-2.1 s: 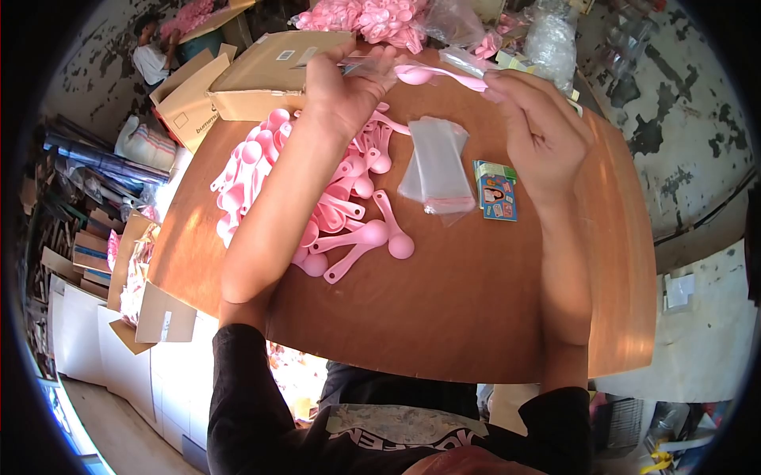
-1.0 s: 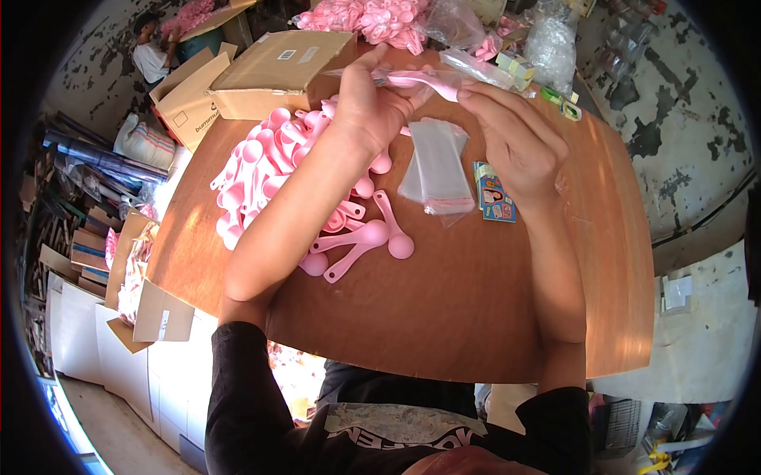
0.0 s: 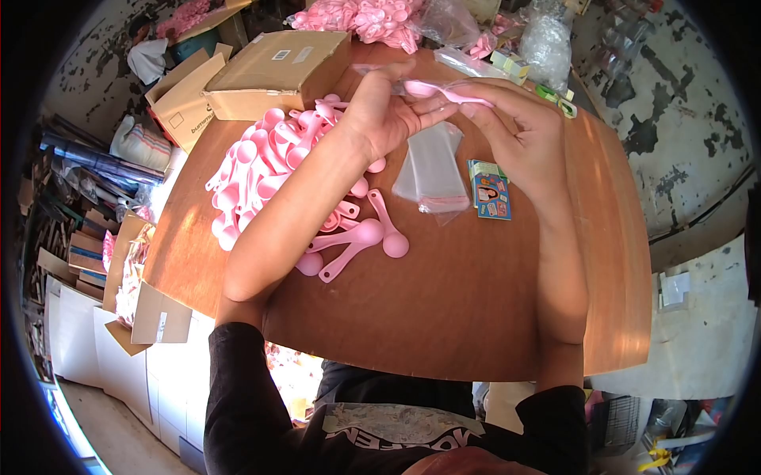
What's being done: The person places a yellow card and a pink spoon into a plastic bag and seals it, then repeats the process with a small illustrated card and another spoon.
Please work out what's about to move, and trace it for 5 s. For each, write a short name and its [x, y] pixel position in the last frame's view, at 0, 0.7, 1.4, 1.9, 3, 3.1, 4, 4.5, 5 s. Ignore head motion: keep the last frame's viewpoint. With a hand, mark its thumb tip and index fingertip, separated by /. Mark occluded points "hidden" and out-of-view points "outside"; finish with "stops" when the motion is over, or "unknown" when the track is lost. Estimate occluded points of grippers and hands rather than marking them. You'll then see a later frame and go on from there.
clear plastic bag: [410, 85] [479, 142] [462, 170] [475, 147] [461, 134] [472, 134] [473, 130] [468, 135] [467, 133]
yellow-backed illustrated card: hidden [464, 170] [444, 186] [448, 175] [450, 163] [462, 153] [469, 147] [463, 151] [461, 147]
pink plastic spoon: [447, 94] [481, 150] [468, 171] [481, 153] [474, 133] [486, 128] [493, 104] stops
left hand: [411, 60]/[435, 78] [476, 103]/[469, 69] [487, 132]/[492, 120] [481, 110]/[490, 91] [478, 69]/[452, 28] [480, 91]/[471, 62] [463, 78]/[464, 73] [447, 76]/[462, 68] [438, 76]/[447, 73]
right hand: [468, 105]/[459, 87] [494, 94]/[489, 90] [508, 116]/[508, 110] [568, 90]/[555, 84] [480, 91]/[478, 87] [490, 100]/[484, 93] [513, 94]/[501, 86] [522, 103]/[506, 92] [506, 119]/[501, 96]

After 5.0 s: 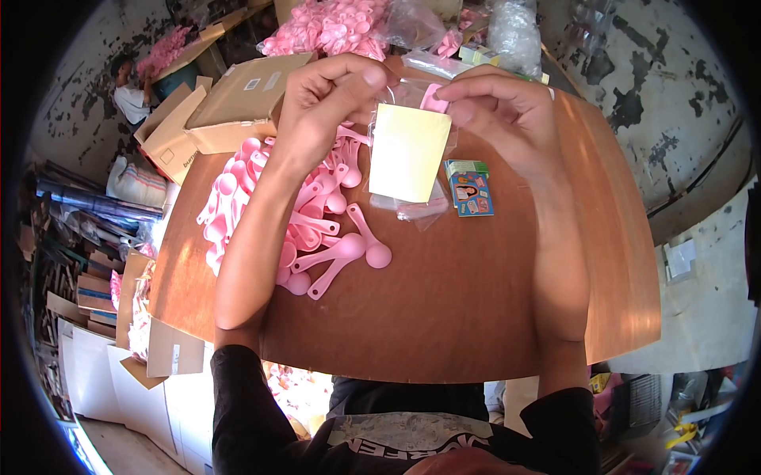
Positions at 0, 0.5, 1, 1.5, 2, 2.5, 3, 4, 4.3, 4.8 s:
clear plastic bag: [413, 137] [305, 353] hidden hidden hidden hidden hidden hidden hidden hidden
pink plastic spoon: [433, 102] [321, 356] hidden hidden hidden hidden hidden hidden hidden hidden
clear plastic bag: hidden hidden [415, 187] [410, 165] [403, 174] [399, 154] [396, 154] [382, 166] [388, 169] [402, 174]
yellow-backed illustrated card: [471, 189] [471, 189] [471, 189] [471, 189] [471, 189] [466, 188] [478, 104] [397, 155] [402, 161] [399, 174]
left hand: [374, 86]/[384, 81] [259, 360]/[271, 337] [310, 414]/[310, 396] [399, 219]/[408, 209] [401, 161]/[393, 142] [403, 139]/[404, 125] [402, 135]/[404, 123] [413, 137]/[420, 121] [420, 136]/[429, 126] [424, 134]/[427, 126]
right hand: [450, 115]/[441, 92] [484, 83]/[476, 47] [445, 117]/[437, 99] [423, 188]/[424, 183] [430, 159]/[430, 158] [474, 222]/[466, 197] [517, 96]/[512, 91] [423, 135]/[418, 125] [435, 131]/[425, 122] [442, 143]/[431, 139]

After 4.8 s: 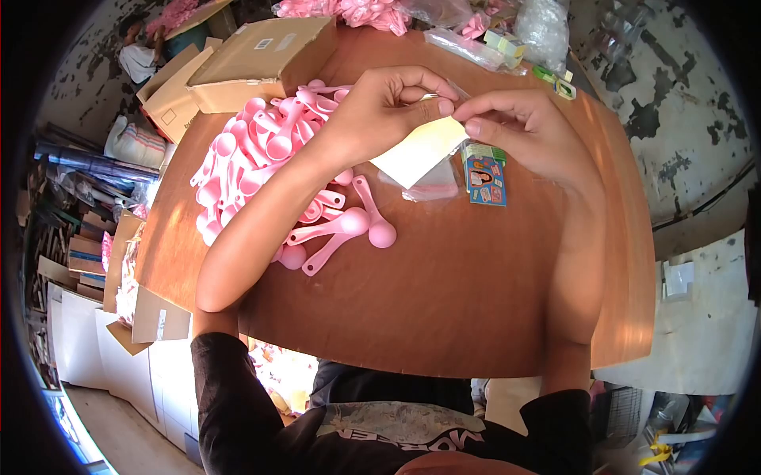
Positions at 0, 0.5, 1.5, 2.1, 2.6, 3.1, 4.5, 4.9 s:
clear plastic bag: [426, 147] [416, 158] [384, 81] [321, 70] [338, 73] [367, 71] [380, 82] [379, 91]
yellow-backed illustrated card: [419, 148] [397, 173] [374, 83] [282, 49] [303, 63] [322, 67] [338, 79] [345, 84]
pink plastic spoon: [373, 214] [373, 214] [373, 214] [376, 210] [409, 131] [421, 106] [418, 88] [411, 92]
left hand: [452, 108]/[456, 101] [458, 115]/[461, 111] [376, 28]/[430, 50] [313, 29]/[325, 21] [306, 39]/[327, 47] [347, 47]/[362, 52] [341, 42]/[368, 63] [363, 45]/[405, 66]
right hand: [471, 121]/[458, 115] [455, 158]/[440, 146] [444, 108]/[424, 91] [356, 188]/[365, 167] [427, 130]/[418, 115] [435, 108]/[427, 94] [446, 107]/[441, 76] [436, 104]/[429, 82]

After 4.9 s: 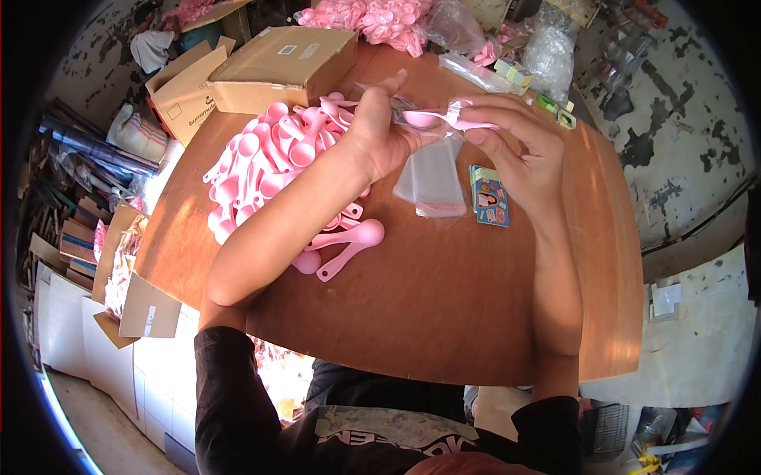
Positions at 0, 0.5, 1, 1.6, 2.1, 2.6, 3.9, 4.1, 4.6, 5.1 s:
clear plastic bag: [416, 114] [490, 145] [462, 176] [489, 182] [469, 160] [474, 139] [469, 157] stops
yellow-backed illustrated card: [392, 104] [483, 173] [448, 201] [470, 214] [462, 183] [469, 159] [464, 178] [467, 178] [467, 180] [460, 181]
pink plastic spoon: [448, 120] [483, 151] [469, 170] [486, 181] [475, 158] hidden [467, 121] [469, 122] [471, 123] [477, 111]
left hand: [401, 68]/[434, 92] [401, 66]/[403, 56] [484, 135]/[490, 129] [485, 152]/[503, 144] [480, 117]/[481, 107] [479, 106]/[475, 74] [455, 104]/[464, 90] [454, 103]/[465, 98] [451, 102]/[465, 99] [463, 136]/[474, 94]
right hand: [469, 132]/[465, 113] [510, 112]/[502, 105] [508, 121]/[506, 110] [552, 135]/[552, 130] [580, 181]/[581, 173] [497, 105]/[493, 103] [514, 115]/[503, 101] [516, 121]/[505, 110] [518, 132]/[504, 121] [519, 141]/[521, 100]

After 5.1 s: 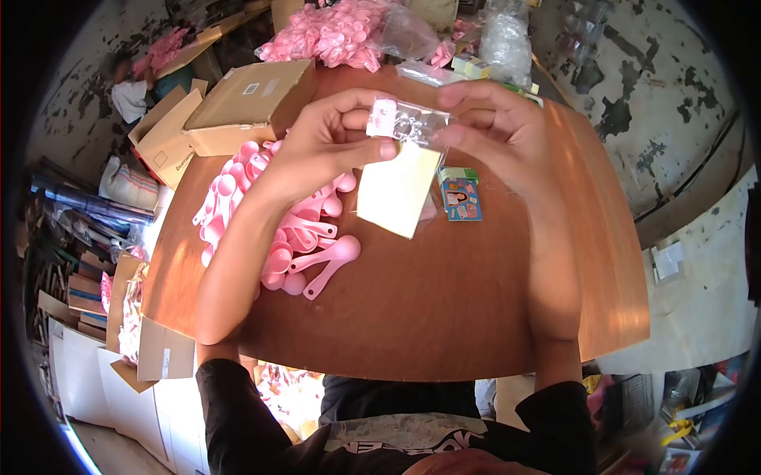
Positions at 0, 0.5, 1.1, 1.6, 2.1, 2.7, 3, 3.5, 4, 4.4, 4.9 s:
clear plastic bag: [402, 166] [277, 403] hidden hidden hidden hidden hidden hidden hidden hidden hidden
yellow-backed illustrated card: [397, 188] [272, 404] hidden hidden hidden hidden hidden hidden hidden hidden hidden
clear plastic bag: hidden [403, 192] [403, 192] [396, 198] [389, 191] [391, 188] [391, 191] [377, 188] [370, 178] [365, 167] [366, 167]
yellow-backed illustrated card: [461, 196] [461, 196] [461, 196] [461, 196] [461, 196] [461, 196] [461, 196] [461, 196] [445, 198] [447, 189] [405, 119]
left hand: [392, 145]/[398, 104] [273, 418]/[275, 392] [504, 222]/[493, 204] [419, 153]/[429, 135] [396, 186]/[418, 148] [377, 179]/[403, 150] [383, 180]/[402, 159] [372, 157]/[389, 130] [386, 151]/[390, 142] [387, 141]/[392, 142] [387, 139]/[393, 140]
right hand: [445, 138]/[441, 98] [467, 132]/[446, 102] [489, 89]/[468, 83] [403, 204]/[404, 199] [409, 172]/[408, 171] [412, 161]/[413, 163] [411, 163]/[413, 163] [393, 181]/[393, 176] [454, 216]/[447, 196] [471, 204]/[467, 195] [434, 101]/[434, 96]

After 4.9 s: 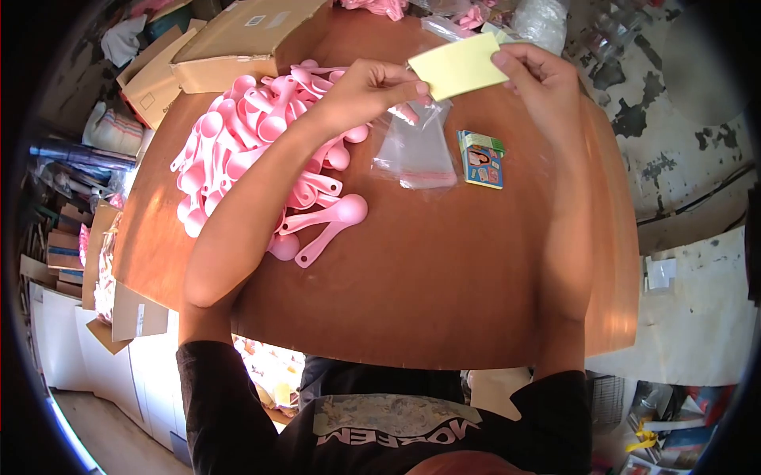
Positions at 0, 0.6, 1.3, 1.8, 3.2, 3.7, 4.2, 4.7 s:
clear plastic bag: [410, 113] [428, 124] [445, 128] [401, 64] outside [406, 7] [427, 22] [431, 27]
yellow-backed illustrated card: [459, 67] [428, 114] [417, 131] hidden outside [365, 7] [380, 21] [396, 30]
pink plastic spoon: [325, 216] [325, 216] [325, 216] [325, 216] [419, 160] [508, 57] [481, 43] [480, 57]
left hand: [426, 86]/[428, 90] [449, 100]/[451, 92] [476, 95]/[479, 86] outside/[461, 56] outside outside/[405, 1] [404, 2]/[439, 14] [421, 10]/[451, 23]
right hand: [494, 55]/[491, 51] [460, 89]/[454, 81] [444, 128]/[431, 115] [470, 75]/[455, 57] [410, 148]/[399, 111] [532, 71]/[588, 64] [518, 53]/[528, 41] [515, 62]/[525, 48]

